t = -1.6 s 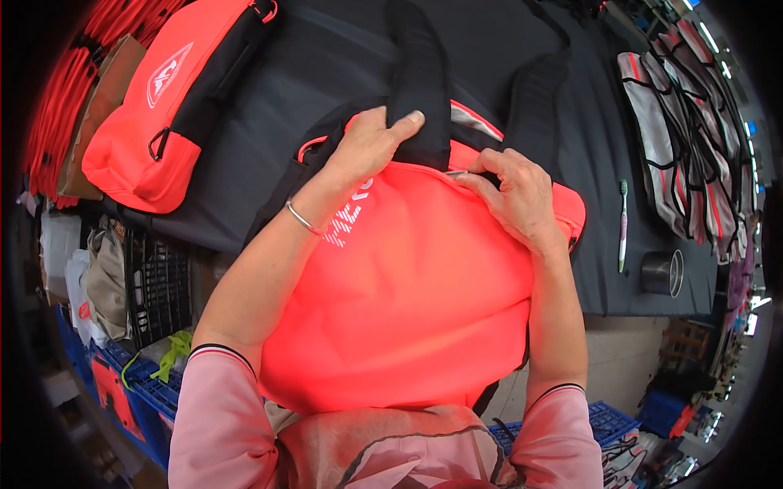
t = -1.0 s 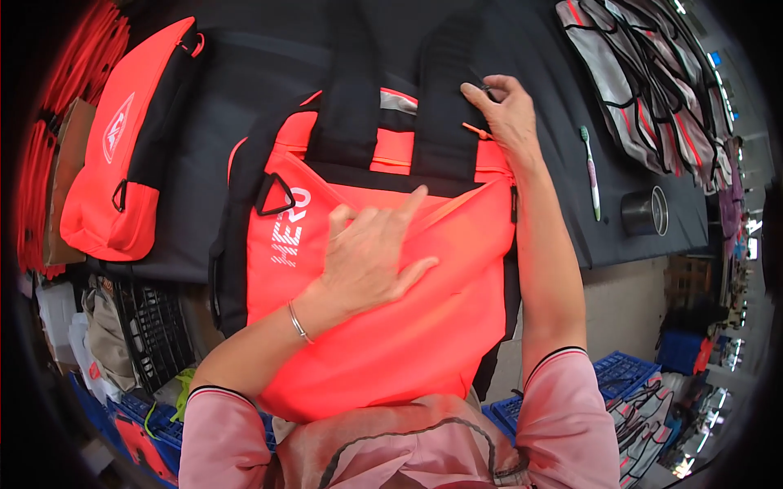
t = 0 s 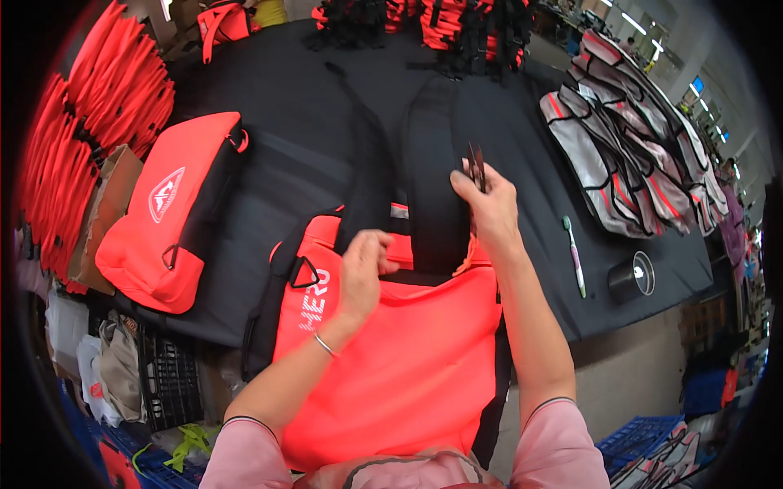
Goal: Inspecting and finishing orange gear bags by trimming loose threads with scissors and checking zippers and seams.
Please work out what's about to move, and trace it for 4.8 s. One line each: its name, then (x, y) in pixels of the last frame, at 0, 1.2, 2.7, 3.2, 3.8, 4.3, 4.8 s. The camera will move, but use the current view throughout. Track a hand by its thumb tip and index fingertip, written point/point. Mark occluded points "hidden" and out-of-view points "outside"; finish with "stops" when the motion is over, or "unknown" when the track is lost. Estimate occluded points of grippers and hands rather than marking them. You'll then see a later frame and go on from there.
black-handled thread snips with orange cord: (477, 171) (470, 303) (468, 376) (522, 365) outside (460, 395) (450, 383)
left hand: (377, 235)/(394, 241) (462, 369)/(461, 359) (425, 375)/(440, 360) (425, 429)/(428, 415) (392, 389)/(392, 367) (414, 426)/(411, 395) (390, 416)/(398, 415)
right hand: (454, 177)/(457, 176) (451, 315)/(454, 322) (460, 377)/(471, 369) (506, 366)/(511, 354) outside (432, 398)/(436, 398) (424, 390)/(434, 391)

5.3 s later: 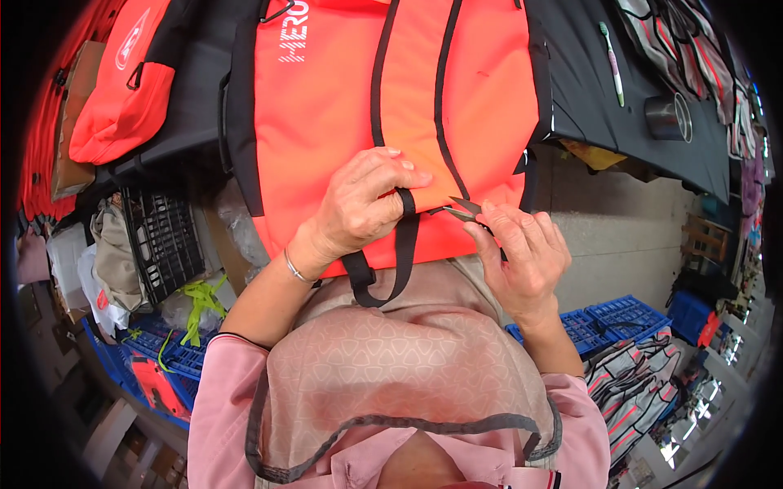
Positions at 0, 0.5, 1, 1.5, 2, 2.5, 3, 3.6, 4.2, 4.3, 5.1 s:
black-handled thread snips with orange cord: (475, 214) (474, 212) (474, 210) (477, 202) (474, 186) (487, 191) (475, 186) (459, 194) (532, 268) (525, 221) (470, 92)
left hand: (412, 196)/(418, 193) (408, 197)/(398, 198) (406, 194)/(392, 199) (409, 194)/(409, 191) (426, 208)/(433, 180) (426, 205)/(436, 176) (430, 203)/(436, 176) (431, 191)/(438, 167) (433, 191)/(436, 170) (435, 187)/(438, 168) (420, 178)/(415, 181)
right hand: (471, 227)/(488, 205) (480, 224)/(491, 208) (475, 224)/(489, 203) (471, 211)/(479, 199) (472, 192)/(473, 183) (481, 200)/(495, 188) (473, 192)/(489, 182) (476, 194)/(465, 166) (491, 269)/(500, 259) (482, 235)/(491, 216) (457, 113)/(445, 109)

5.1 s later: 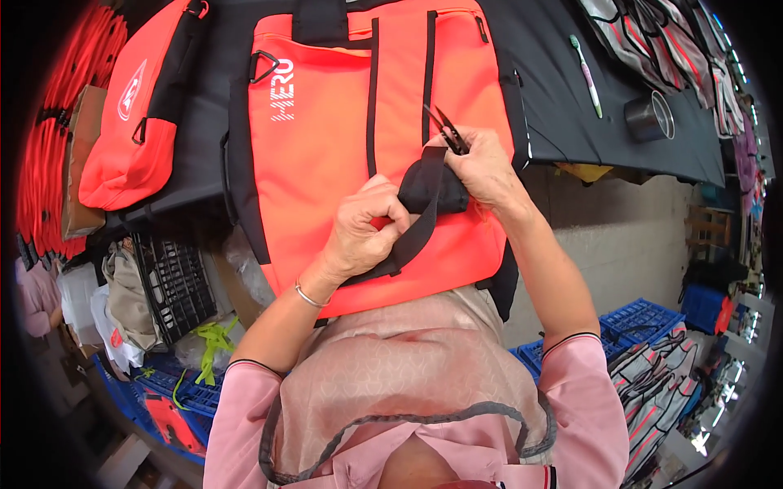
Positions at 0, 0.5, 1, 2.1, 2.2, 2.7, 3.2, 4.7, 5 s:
orange HERO backpack with black straps: (382, 153) (384, 153) (385, 157) (377, 152) (377, 154) (401, 149) (416, 162) (368, 157) (372, 151)
black-handled thread snips with orange cord: (449, 132) (437, 137) (475, 105) (513, 156) (479, 134) (567, 102) (511, 217) outside outside
left hand: (410, 220)/(405, 224) (409, 221)/(414, 185) (404, 207)/(409, 175) (382, 209)/(351, 186) (379, 212)/(344, 189) (398, 262)/(371, 249) (405, 248)/(422, 257) (327, 79)/(319, 67) (335, 82)/(319, 83)
right hand: (439, 154)/(427, 151) (425, 164)/(421, 163) (444, 118)/(444, 114) (483, 153)/(491, 144) (456, 136)/(464, 132) (543, 93)/(537, 108) (498, 209)/(494, 213) outside outside

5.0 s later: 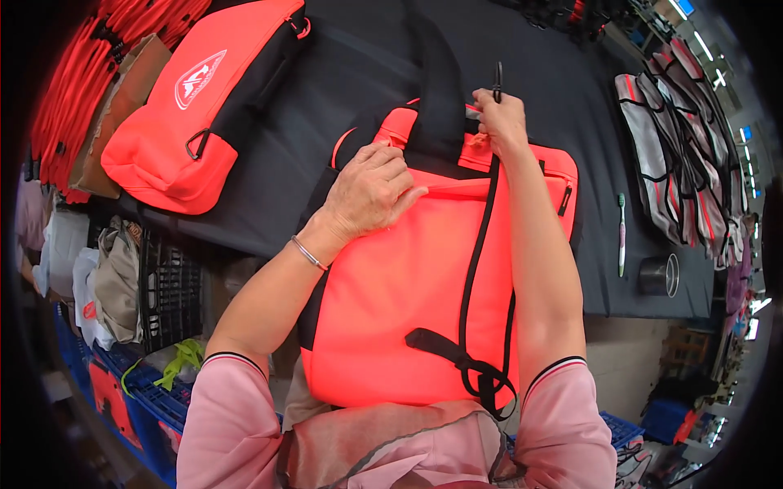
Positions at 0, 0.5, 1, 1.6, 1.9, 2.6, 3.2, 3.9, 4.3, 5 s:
orange HERO backpack with black straps: (428, 269) (423, 270) (436, 314) (462, 292) (459, 289) (459, 284) (452, 297) (441, 310) (454, 319) (454, 315)
black-handled thread snips with orange cord: (498, 86) (516, 109) (602, 216) (486, 251) (502, 309) (484, 311) (533, 319) (497, 406) (499, 305) (483, 354)
left hand: (418, 190)/(402, 185) (372, 103)/(379, 94) (508, 134)/(515, 129) (448, 313)/(443, 294) (440, 306)/(449, 289) (442, 309)/(452, 295) (399, 365)/(390, 339) (423, 332)/(431, 329) (440, 397)/(445, 366) (438, 386)/(446, 363)
right hand: (475, 90)/(472, 101) (482, 105)/(482, 118) (565, 183)/(556, 178) (470, 260)/(457, 265) (499, 310)/(500, 300) (483, 314)/(491, 309) (512, 314)/(523, 296) (482, 411)/(476, 394) (473, 309)/(481, 320) (477, 350)/(486, 350)

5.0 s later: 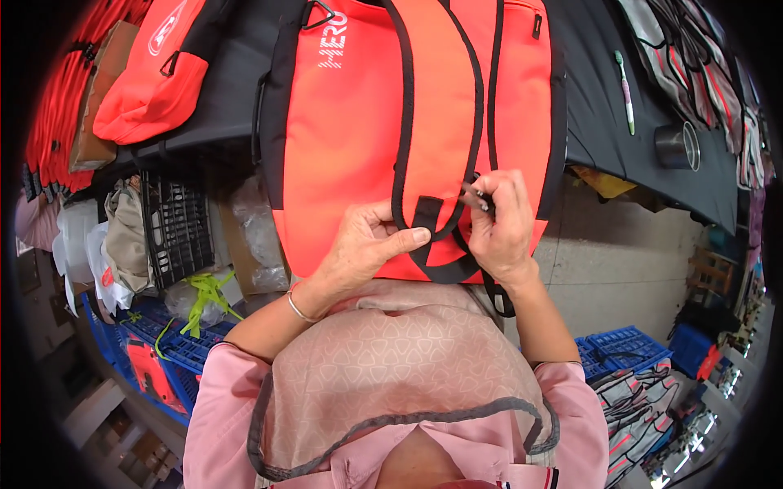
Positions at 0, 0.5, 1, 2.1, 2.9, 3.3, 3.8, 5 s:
orange HERO backpack with black straps: (416, 125) (412, 124) (407, 122) (388, 126) (402, 116) (426, 110) (428, 106) (425, 128)
black-handled thread snips with orange cord: (477, 198) (424, 239) (439, 210) (486, 62) (435, 4) (236, 220) (246, 212) (304, 77)
left hand: (426, 237)/(435, 212) (414, 230)/(418, 215) (402, 218)/(385, 222) (265, 72)/(269, 64) (327, 57)/(288, 37) (488, 140)/(489, 88) (500, 192)/(521, 150) (334, 207)/(311, 189)
right hand: (471, 197)/(478, 190) (437, 234)/(436, 217) (444, 224)/(447, 197) (453, 62)/(464, 60) (403, 2)/(403, 16) (232, 224)/(251, 211) (237, 232)/(265, 233) (293, 93)/(305, 84)

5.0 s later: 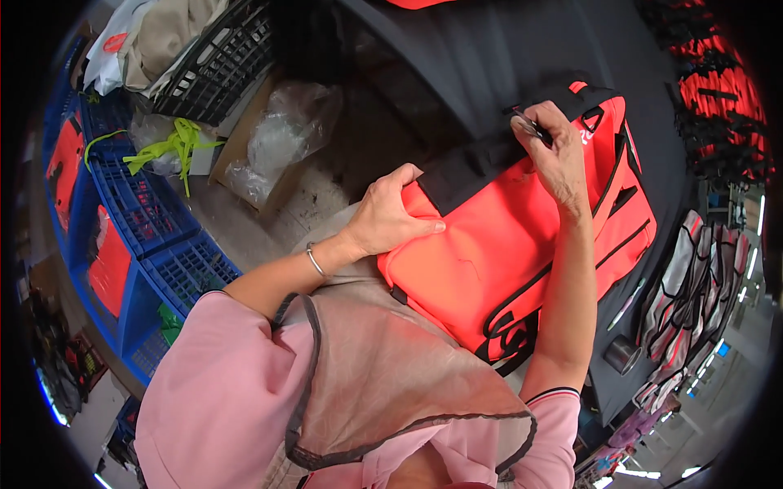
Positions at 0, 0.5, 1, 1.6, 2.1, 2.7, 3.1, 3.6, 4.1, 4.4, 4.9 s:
orange HERO backpack with black straps: (520, 220) (520, 209) (519, 201) (519, 202) (517, 204) stops
black-handled thread snips with orange cord: (533, 127) (586, 139) (563, 158) (522, 127) (478, 169) (452, 186) (479, 162) (462, 176) (460, 182) (460, 183) (468, 185)
left hand: (439, 226)/(425, 186) (437, 210)/(422, 155) (501, 107)/(504, 87) (491, 97)/(491, 101) (460, 116)/(460, 117) (468, 108)/(483, 87) (473, 97)/(485, 85) (442, 104)/(419, 137) (437, 110)/(426, 135) (431, 126)/(427, 129) (432, 117)/(445, 130)
right hand: (515, 124)/(525, 128) (562, 129)/(558, 134) (546, 131)/(556, 137) (501, 124)/(536, 124) (477, 156)/(492, 134) (453, 179)/(465, 165) (474, 166)/(488, 140) (468, 175)/(479, 153) (467, 182)/(471, 149) (467, 178)/(475, 154) (471, 181)/(479, 152)

